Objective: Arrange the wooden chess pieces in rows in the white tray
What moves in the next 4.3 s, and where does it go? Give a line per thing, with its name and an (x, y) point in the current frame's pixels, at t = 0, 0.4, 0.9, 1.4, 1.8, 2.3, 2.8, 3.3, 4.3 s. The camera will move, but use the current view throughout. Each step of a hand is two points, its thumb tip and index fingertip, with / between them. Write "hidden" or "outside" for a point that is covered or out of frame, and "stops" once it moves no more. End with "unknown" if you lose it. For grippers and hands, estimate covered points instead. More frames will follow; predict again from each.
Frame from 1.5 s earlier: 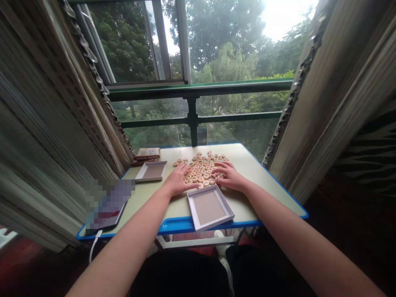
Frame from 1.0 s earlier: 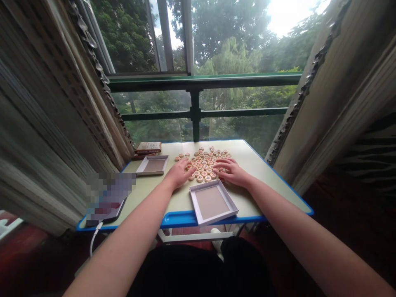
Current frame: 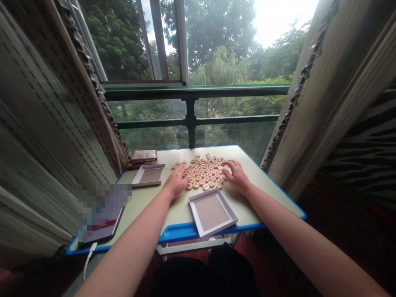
left hand: (189, 175)/(189, 169) (195, 179)/(192, 171) (184, 153)/(183, 151) (197, 174)/(198, 172) (205, 180)/(201, 180) (212, 189)/(210, 192) (203, 177)/(203, 180) (199, 172)/(198, 175) (201, 174)/(200, 177)
right hand: (224, 168)/(221, 165) (223, 172)/(220, 171) (220, 169)/(216, 170) (217, 175)/(214, 176) (218, 178)/(214, 178) (225, 167)/(220, 168) (216, 178)/(214, 178) (213, 177)/(216, 177) (223, 183)/(227, 181)

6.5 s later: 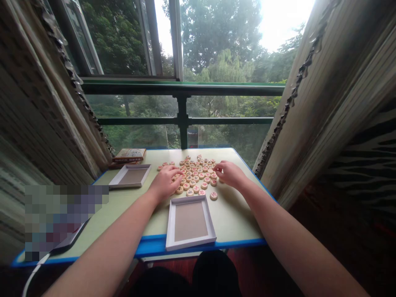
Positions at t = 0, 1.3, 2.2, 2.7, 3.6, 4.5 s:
round wooden chess piece with red character: hidden hidden (198, 161) (178, 205) (176, 207) (175, 204)
left hand: (181, 177)/(183, 175) (169, 170)/(175, 166) (166, 170)/(172, 168) (166, 169)/(171, 168) stops
right hand: (217, 171)/(213, 172) (201, 176)/(198, 174) (196, 163)/(198, 162) (178, 210)/(176, 211) (175, 208)/(175, 206) (175, 205)/(174, 205)

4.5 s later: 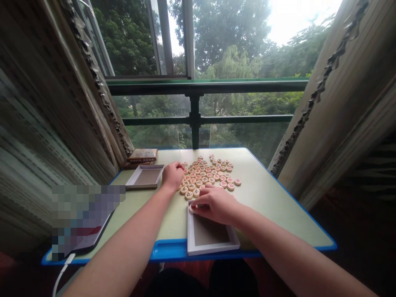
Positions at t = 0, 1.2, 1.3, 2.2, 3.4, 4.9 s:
round wooden chess piece with red character: hidden hidden hidden (198, 164) (198, 215) (193, 217)
left hand: (180, 171)/(184, 171) (175, 167)/(180, 167) (175, 167)/(181, 168) (173, 166)/(179, 167) (188, 203)/(191, 200) (187, 205)/(190, 202)
right hand: (194, 209)/(193, 208) (199, 159)/(201, 159) (199, 159)/(201, 159) (196, 162)/(199, 161) (200, 219)/(201, 217) (230, 197)/(230, 192)

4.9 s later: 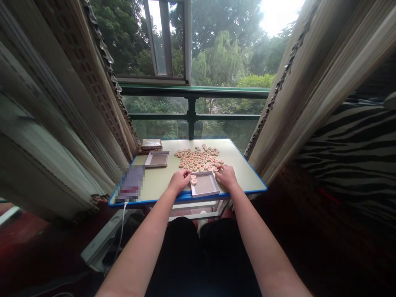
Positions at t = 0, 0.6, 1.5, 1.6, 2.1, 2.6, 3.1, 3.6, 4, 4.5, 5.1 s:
left hand: (190, 175)/(191, 174) (190, 175)/(191, 174) (190, 174)/(191, 175) (191, 174)/(192, 175) (191, 171)/(191, 176) (185, 165)/(188, 172) (185, 166)/(189, 172) (175, 167)/(179, 166) (180, 166)/(176, 161) (177, 164)/(179, 163) (183, 168)/(182, 166)
right hand: (216, 170)/(216, 168) (194, 177)/(196, 175) (193, 176)/(195, 175) (193, 176)/(194, 175) (216, 166)/(222, 158) (217, 165)/(215, 163) (215, 169)/(210, 169) (214, 169)/(211, 169) stops

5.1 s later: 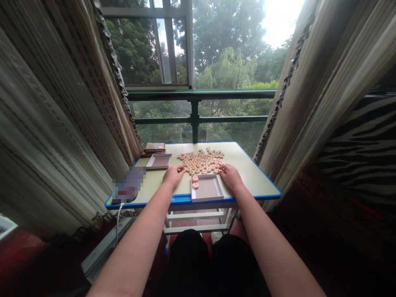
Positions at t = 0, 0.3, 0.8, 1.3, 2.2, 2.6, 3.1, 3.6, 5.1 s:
left hand: (185, 170)/(184, 167) (184, 170)/(184, 168) (182, 169)/(182, 166) (181, 168)/(183, 168) (180, 168)/(181, 167) (180, 168)/(181, 167) (181, 168)/(181, 168) (179, 166)/(177, 163) (177, 164)/(178, 165)
right hand: (221, 170)/(217, 169) (221, 170)/(217, 170) (222, 170)/(219, 170) (220, 169)/(220, 168) (222, 170)/(219, 167) (222, 171)/(220, 166) (221, 171)/(220, 170) (208, 175)/(207, 172) (202, 185)/(200, 186)

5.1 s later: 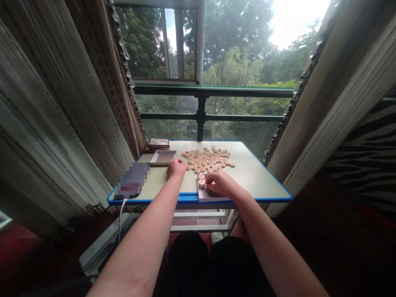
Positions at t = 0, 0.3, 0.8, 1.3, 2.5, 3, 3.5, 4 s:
right hand: (209, 184)/(207, 185) (212, 183)/(209, 185) (236, 160)/(235, 158) (229, 165)/(229, 165) stops

